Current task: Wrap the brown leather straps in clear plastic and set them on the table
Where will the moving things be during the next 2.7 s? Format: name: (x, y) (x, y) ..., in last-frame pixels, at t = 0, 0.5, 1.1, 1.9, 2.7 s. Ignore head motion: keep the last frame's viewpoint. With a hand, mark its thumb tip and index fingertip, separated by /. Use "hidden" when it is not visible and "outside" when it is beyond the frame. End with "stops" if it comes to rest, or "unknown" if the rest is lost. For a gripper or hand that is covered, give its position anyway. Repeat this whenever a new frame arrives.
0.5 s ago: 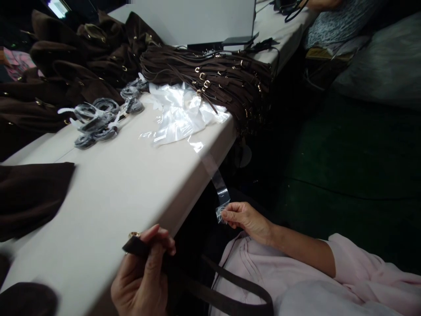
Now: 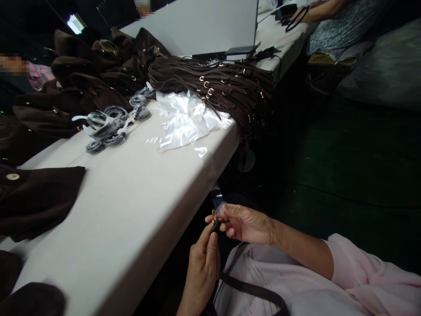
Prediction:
brown leather strap: (236, 284) (244, 281) (251, 276) stops
clear plastic sleeve: (216, 191) (223, 179) (221, 187) (224, 184) (223, 191)
left hand: (215, 233)/(217, 222) (217, 229)/(215, 218) (214, 234)/(212, 224) (215, 234)/(212, 224) (214, 229)/(207, 214)
right hand: (222, 208)/(220, 216) (218, 218)/(217, 223) (223, 207)/(218, 212) (221, 212)/(219, 218) (217, 232)/(216, 237)

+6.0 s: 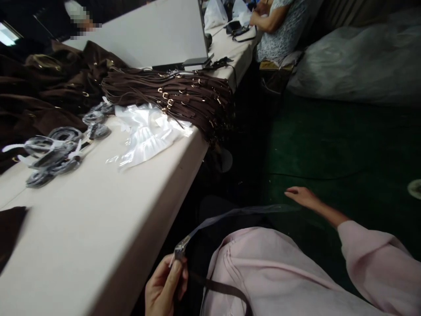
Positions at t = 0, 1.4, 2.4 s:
brown leather strap: (217, 286) (241, 267) (243, 296)
clear plastic sleeve: (234, 212) (239, 205) (224, 219)
left hand: (188, 256)/(188, 258) (224, 237)/(224, 241) (222, 252)/(225, 261)
right hand: (284, 193)/(288, 198) (222, 219)/(218, 222) (219, 248)/(221, 256)

